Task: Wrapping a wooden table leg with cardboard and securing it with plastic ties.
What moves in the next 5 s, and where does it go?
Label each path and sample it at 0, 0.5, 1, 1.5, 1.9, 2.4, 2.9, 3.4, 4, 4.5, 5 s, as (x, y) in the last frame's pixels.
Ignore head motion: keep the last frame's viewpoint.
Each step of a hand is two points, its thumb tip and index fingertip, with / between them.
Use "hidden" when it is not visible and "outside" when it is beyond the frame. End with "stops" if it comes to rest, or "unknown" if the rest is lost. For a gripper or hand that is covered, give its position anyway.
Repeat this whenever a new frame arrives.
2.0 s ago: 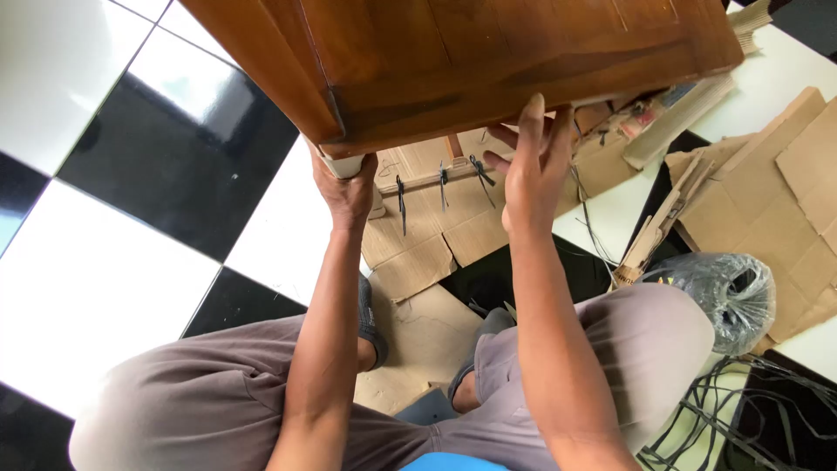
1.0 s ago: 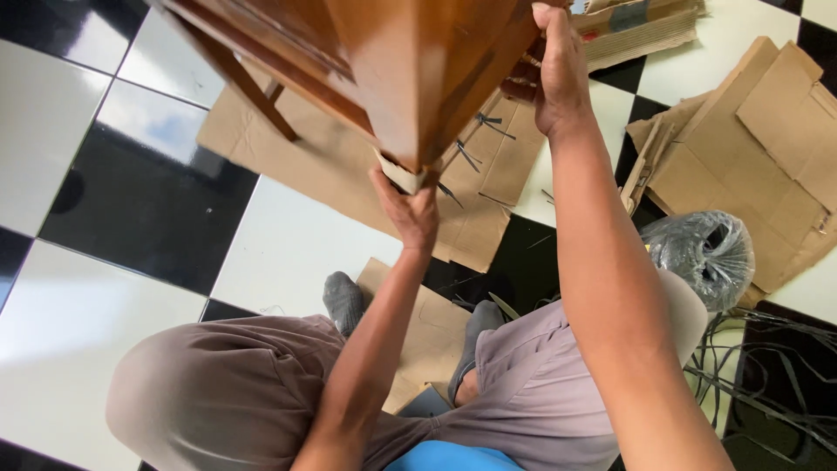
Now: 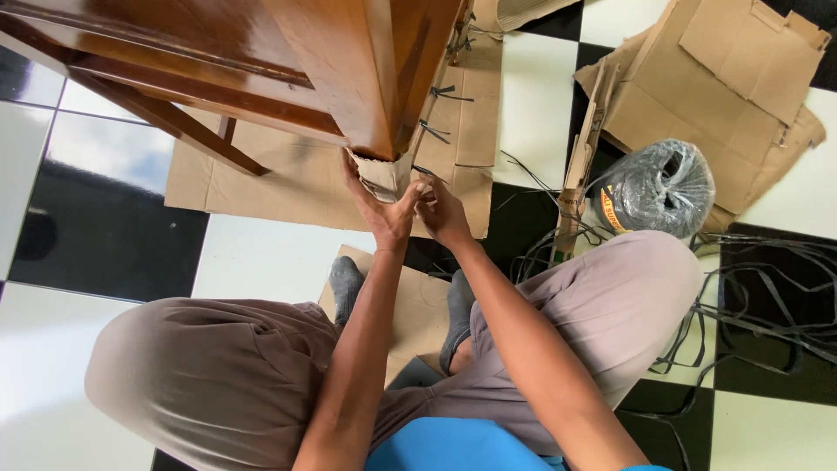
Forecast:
black plastic tie strip: hidden hidden hidden (556, 233) (529, 224) (512, 228) (500, 208) (484, 215) (451, 199) (403, 196) (379, 189)
left hand: (433, 180)/(346, 151) (398, 225)/(374, 215) (463, 240)/(469, 251) (478, 241)/(481, 252) (501, 233)/(500, 235) (488, 247)/(486, 244) (487, 212)/(496, 217) (481, 216)/(478, 224) (415, 192)/(413, 207) (411, 192)/(407, 213) (356, 163)/(373, 169)
right hand: (420, 208)/(419, 177) (438, 223)/(446, 207) (507, 255)/(516, 247) (534, 256)/(537, 247) (501, 244)/(510, 235) (516, 236)/(513, 234) (483, 241)/(479, 244) (503, 209)/(484, 208) (497, 177)/(493, 176) (392, 201)/(408, 182) (387, 189)/(402, 179)

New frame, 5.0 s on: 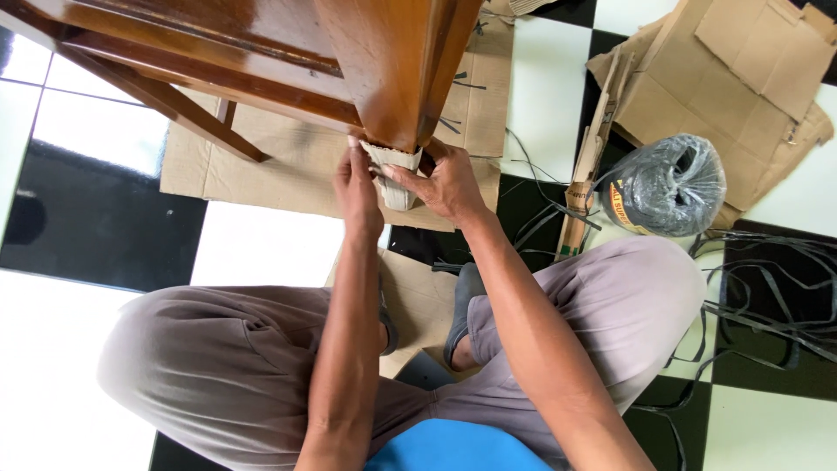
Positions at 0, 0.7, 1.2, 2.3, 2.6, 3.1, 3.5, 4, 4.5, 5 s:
black plastic tie strip: (379, 171) (368, 199) (389, 188) (401, 177) (398, 174) (397, 174) (398, 170) (402, 180) (398, 163) (398, 171)
left hand: (356, 142)/(374, 150) (380, 174)/(378, 171) (399, 187)/(398, 189) (416, 202)/(414, 202) (418, 208)/(412, 199) (401, 198)/(398, 193) (400, 179)/(399, 178) (385, 168)/(399, 171) (386, 169)/(403, 168) (409, 190)/(399, 195)
right hand: (389, 171)/(404, 161) (405, 169)/(424, 137) (426, 175)/(422, 176) (407, 190)/(406, 173) (402, 182)/(393, 167) (412, 186)/(402, 182) (411, 183)/(407, 183) (410, 176)/(409, 174) (413, 169)/(407, 168) (418, 180)/(408, 179)

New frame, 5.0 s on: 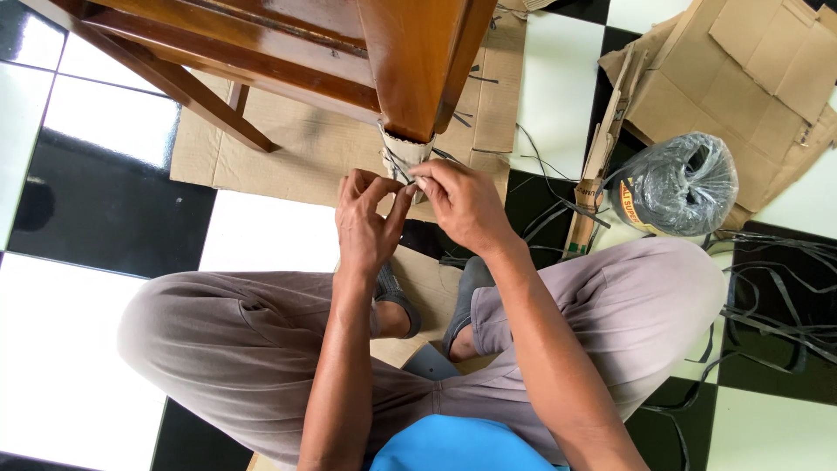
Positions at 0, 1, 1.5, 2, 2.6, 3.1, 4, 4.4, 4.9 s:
black plastic tie strip: (402, 169) (409, 160) (411, 158) (418, 159) (408, 164) (410, 170) (428, 157) (429, 158) (421, 165)
left hand: (413, 188)/(402, 192) (376, 157)/(378, 177) (394, 163)/(389, 164) (398, 160)/(399, 171) (411, 182)/(407, 188) (410, 166)/(412, 175) (419, 173)/(421, 166) (410, 185)/(422, 165) (403, 175)/(407, 175)
right hand: (421, 177)/(412, 177) (449, 145)/(458, 155) (433, 161)/(432, 164) (444, 165)/(436, 167) (421, 179)/(411, 174) (417, 178)/(411, 181) (428, 177)/(425, 169) (421, 178)/(422, 174) (428, 176)/(432, 175)

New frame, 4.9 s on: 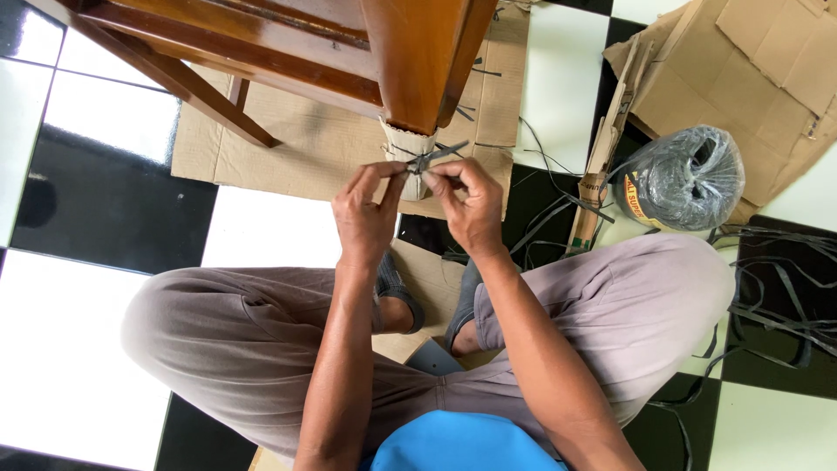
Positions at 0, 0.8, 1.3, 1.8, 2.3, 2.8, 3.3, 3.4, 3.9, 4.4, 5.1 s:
black plastic tie strip: hidden hidden hidden hidden (549, 210) (539, 205) (535, 206) (533, 206) (546, 157) (438, 140) (430, 154)
left hand: (402, 171)/(406, 171) (383, 148)/(381, 150) (393, 146)/(381, 136) (425, 162)/(410, 172) (452, 215)/(445, 213) (459, 238)/(455, 238) (458, 239)/(455, 239) (459, 238)/(456, 238) (413, 199)/(417, 204) (367, 145)/(377, 141) (369, 171)/(370, 172)
right hand: (427, 172)/(431, 170) (444, 178)/(434, 171) (439, 193)/(431, 194) (441, 208)/(437, 215) (509, 227)/(519, 218) (519, 225)/(519, 214) (523, 214)/(525, 208) (523, 212)/(536, 210) (536, 169)/(536, 168) (422, 137)/(425, 143) (432, 153)/(439, 153)

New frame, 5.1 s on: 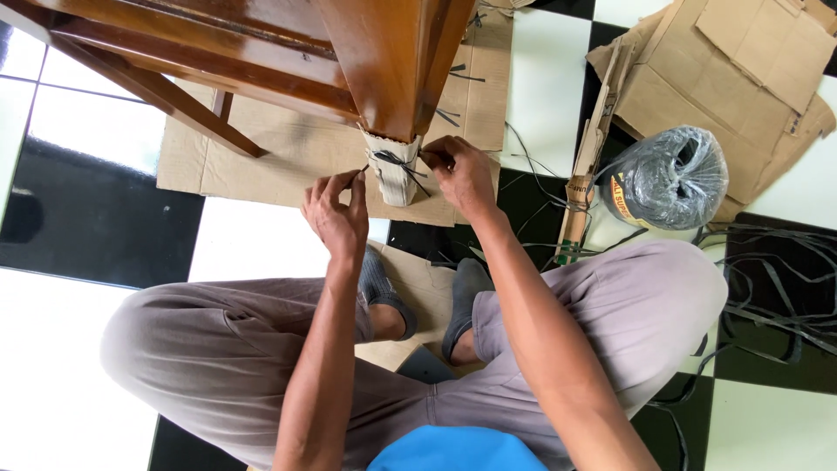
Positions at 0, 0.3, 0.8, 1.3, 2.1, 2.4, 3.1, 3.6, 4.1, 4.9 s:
black plastic tie strip: (418, 157) (424, 202) (415, 210) (409, 198) (403, 193) (405, 196) (406, 192) (392, 173) (388, 174) (404, 186)
left hand: (358, 175)/(359, 175) (386, 186)/(392, 192) (399, 189)/(401, 196) (413, 195)/(414, 206) (402, 197)/(403, 198) (410, 205)/(413, 204) (400, 190)/(399, 203) (386, 183)/(400, 186) (396, 195)/(401, 179) (399, 197)/(391, 214)
right hand: (420, 156)/(427, 156) (421, 176)/(420, 175) (417, 188)/(421, 186) (417, 187)/(421, 186) (408, 194)/(411, 193) (417, 193)/(418, 197) (410, 195)/(408, 192) (409, 188)/(411, 190) (405, 193)/(410, 196) (424, 184)/(423, 172)

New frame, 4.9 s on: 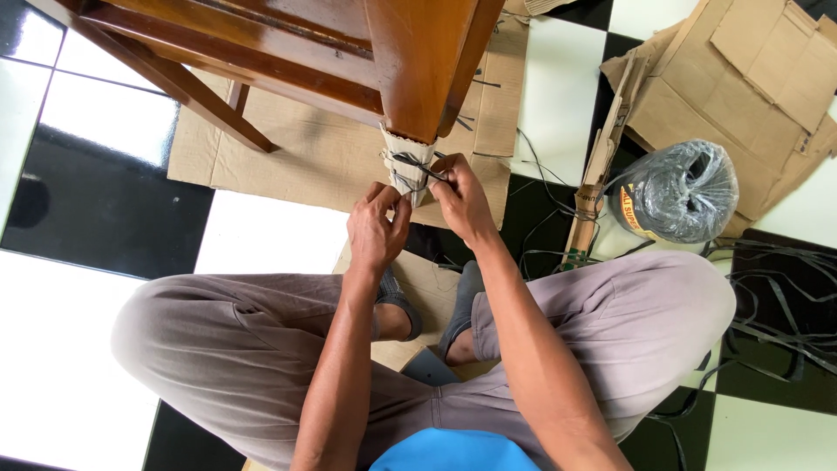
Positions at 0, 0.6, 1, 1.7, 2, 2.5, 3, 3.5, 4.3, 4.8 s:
left hand: (409, 197)/(400, 213) (388, 185)/(385, 202) (392, 194)/(393, 208) (427, 208)/(420, 217) (412, 184)/(410, 189) (408, 180)/(412, 184) (412, 181)/(416, 187) (414, 182)/(417, 186) (413, 191)/(413, 182) (400, 177)/(401, 177)
right hand: (433, 184)/(433, 172) (427, 182)/(429, 170) (437, 182)/(439, 181) (423, 197)/(414, 187) (420, 192)/(412, 190) (426, 185)/(419, 191) (425, 186)/(428, 186) (427, 183)/(432, 184) (421, 194)/(419, 191) (434, 191)/(438, 191)

